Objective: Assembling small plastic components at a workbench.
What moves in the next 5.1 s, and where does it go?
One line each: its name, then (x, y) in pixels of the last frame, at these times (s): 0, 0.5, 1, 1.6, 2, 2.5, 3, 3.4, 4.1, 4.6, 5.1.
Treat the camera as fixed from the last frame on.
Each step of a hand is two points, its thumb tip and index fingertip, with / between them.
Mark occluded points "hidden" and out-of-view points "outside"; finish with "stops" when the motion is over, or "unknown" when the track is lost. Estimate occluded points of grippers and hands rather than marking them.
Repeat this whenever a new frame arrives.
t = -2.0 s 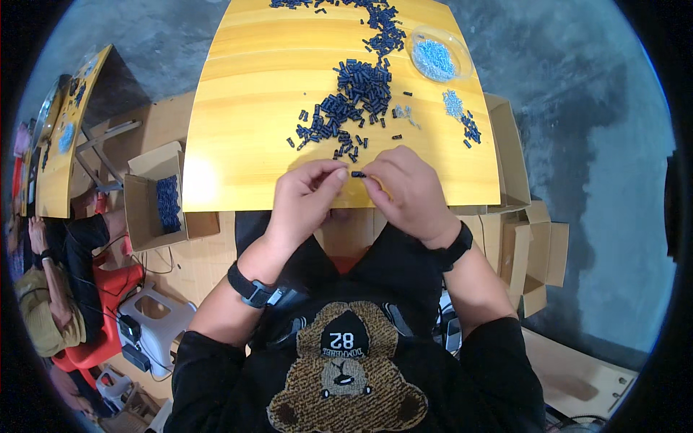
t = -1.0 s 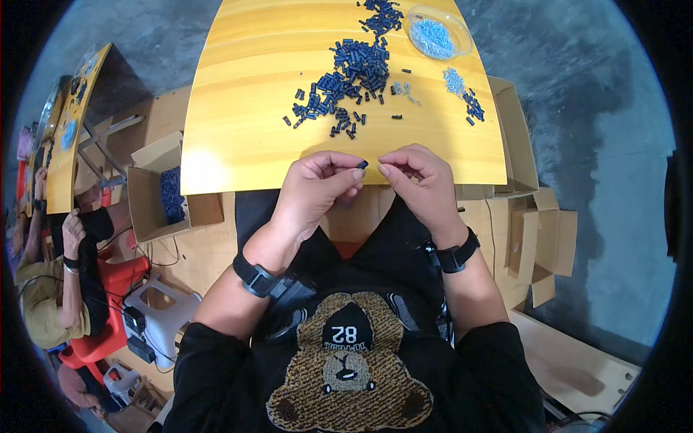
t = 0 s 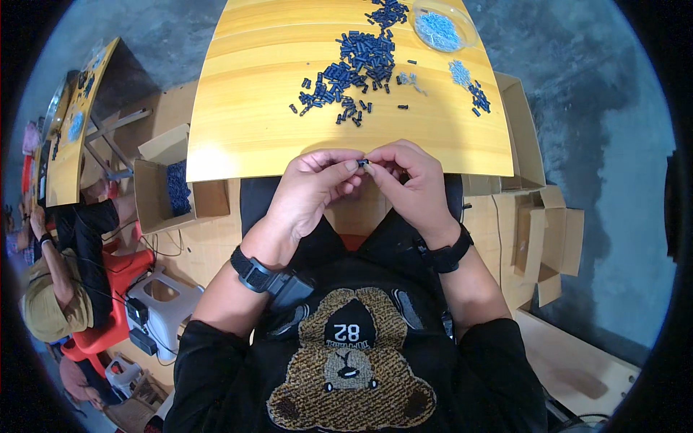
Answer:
small black plastic sleeve: (362, 163) (363, 164) (370, 171) (367, 171) (366, 166) (352, 144) (352, 142) (351, 142) (357, 160) (352, 162) (366, 176)
left hand: (352, 165)/(358, 155) (361, 172)/(364, 152) (364, 173)/(367, 157) (361, 172)/(365, 168) (358, 167)/(362, 166) (344, 145)/(351, 144) (345, 144)/(352, 144) (344, 145)/(352, 145) (356, 164)/(359, 162) (349, 168)/(353, 163) (359, 186)/(364, 173)
right hand: (375, 168)/(373, 159) (376, 179)/(378, 171) (376, 187)/(379, 170) (374, 185)/(378, 168) (377, 181)/(380, 166) (438, 101)/(439, 99) (434, 99)/(436, 103) (436, 100)/(437, 103) (371, 173)/(372, 168) (366, 176)/(366, 170) (388, 175)/(388, 173)

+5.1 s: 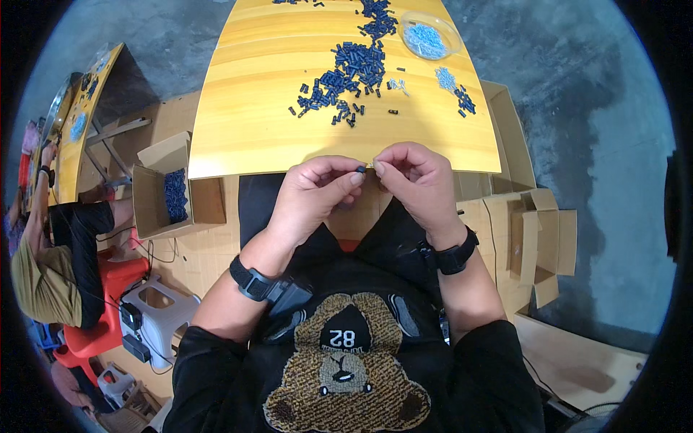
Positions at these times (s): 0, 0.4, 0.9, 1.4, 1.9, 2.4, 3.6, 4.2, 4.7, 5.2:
small black plastic sleeve: (361, 169) (362, 174) (343, 164) (347, 169) (351, 171) (351, 174) (346, 167) (351, 166) (351, 169) (339, 161)
left hand: (354, 178)/(358, 167) (358, 184)/(363, 174) (339, 170)/(346, 156) (333, 167)/(340, 157) (340, 172)/(347, 164) (341, 178)/(348, 172) (337, 170)/(348, 169) (343, 171)/(351, 169) (349, 174)/(354, 171) (333, 164)/(340, 162)

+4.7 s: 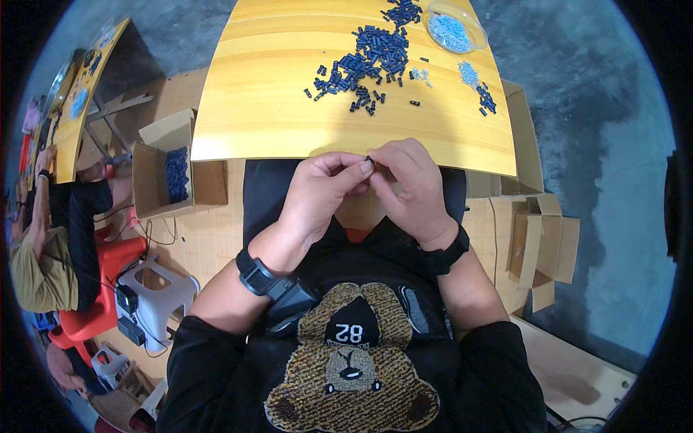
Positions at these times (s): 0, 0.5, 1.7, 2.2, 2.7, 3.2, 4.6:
small black plastic sleeve: (368, 160) (355, 151) (368, 163) (372, 171) (373, 173) (373, 175) (358, 157)
small black plastic sleeve: (415, 103) (415, 103) (377, 152) (385, 171) (382, 172) (380, 174) (362, 152)
left hand: (366, 166)/(371, 163) (349, 154)/(356, 152) (362, 173)/(365, 163) (363, 180)/(368, 170) (363, 182)/(368, 171) (363, 179)/(369, 173) (348, 158)/(358, 157)
right hand: (378, 173)/(378, 156) (416, 135)/(418, 121) (387, 155)/(382, 149) (394, 170)/(389, 163) (394, 171)/(389, 164) (395, 175)/(392, 169) (361, 179)/(362, 136)

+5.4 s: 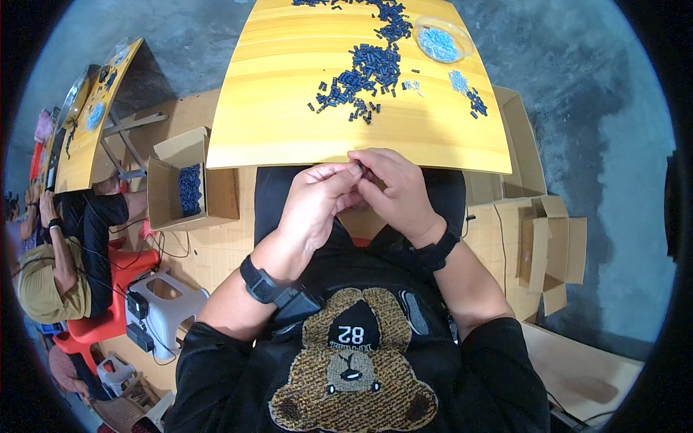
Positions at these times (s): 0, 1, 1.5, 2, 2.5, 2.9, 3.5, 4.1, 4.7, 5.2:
left hand: (354, 168)/(365, 170) (354, 171)/(362, 174) (354, 171)/(359, 172) (305, 181)/(312, 184) (155, 194)/(161, 196) (181, 124)/(183, 117) (303, 111)/(307, 105) (303, 115)/(307, 109) stops
right hand: (363, 183)/(357, 158) (361, 181)/(369, 181) (363, 179)/(369, 179) (378, 171)/(386, 170) (388, 161)/(395, 163) (382, 160)/(389, 161) (383, 161)/(389, 163) (384, 142)/(387, 146) (355, 103)/(363, 106) (359, 105)/(363, 104)

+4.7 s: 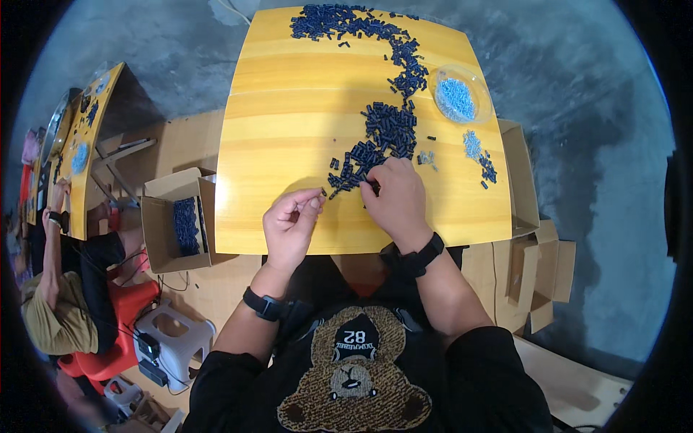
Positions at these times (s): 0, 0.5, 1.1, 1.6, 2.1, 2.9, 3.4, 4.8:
small black plastic sleeve: hidden (367, 180) (372, 178) (365, 218) (370, 225) (373, 229) (363, 222) (362, 223)
left hand: (315, 201)/(318, 191) (315, 202)/(318, 192) (315, 201)/(319, 192) (358, 216)/(364, 210) (365, 226)/(371, 214) (366, 230)/(370, 224) (358, 225)/(363, 224) (358, 229)/(361, 224)
right hand: (369, 183)/(377, 187) (373, 185)/(377, 184) (379, 182)/(383, 180) (370, 226)/(376, 220) (379, 236)/(377, 222) (379, 241)/(382, 227) (399, 221)/(402, 209) (445, 175)/(445, 176)

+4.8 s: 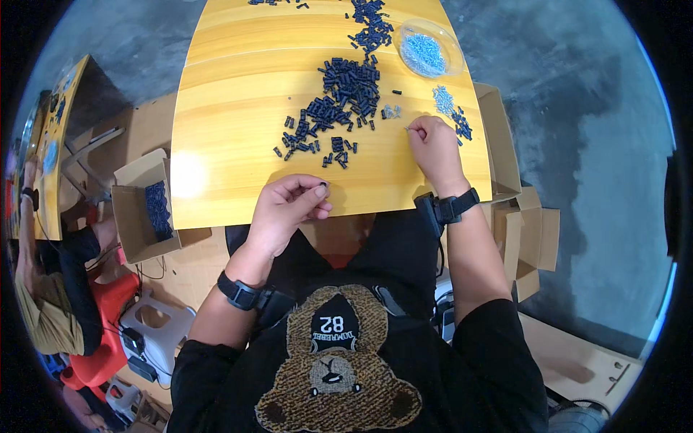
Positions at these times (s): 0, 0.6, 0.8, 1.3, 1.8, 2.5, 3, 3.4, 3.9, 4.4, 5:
small black plastic sleeve: (324, 184) (325, 184) (325, 184) (325, 184) (325, 184) (324, 184) (323, 183) (337, 195) (343, 210) (343, 216) (337, 211)
left hand: (319, 190)/(322, 185) (320, 189)/(323, 184) (319, 190)/(322, 185) (320, 190)/(323, 185) (321, 191)/(324, 186) (320, 189)/(323, 185) (320, 191)/(323, 186) (332, 202)/(336, 195) (341, 220)/(345, 208) (343, 223)/(346, 215) (332, 213)/(337, 207)
right hand: (415, 131)/(415, 132) (420, 135)/(419, 133) (416, 133)/(417, 134) (428, 126)/(426, 131) (423, 148)/(423, 151) (423, 151)/(425, 150) (420, 153)/(424, 152) (389, 172)/(385, 166) (355, 209)/(350, 206) (353, 217)/(351, 210) (341, 231)/(343, 207)

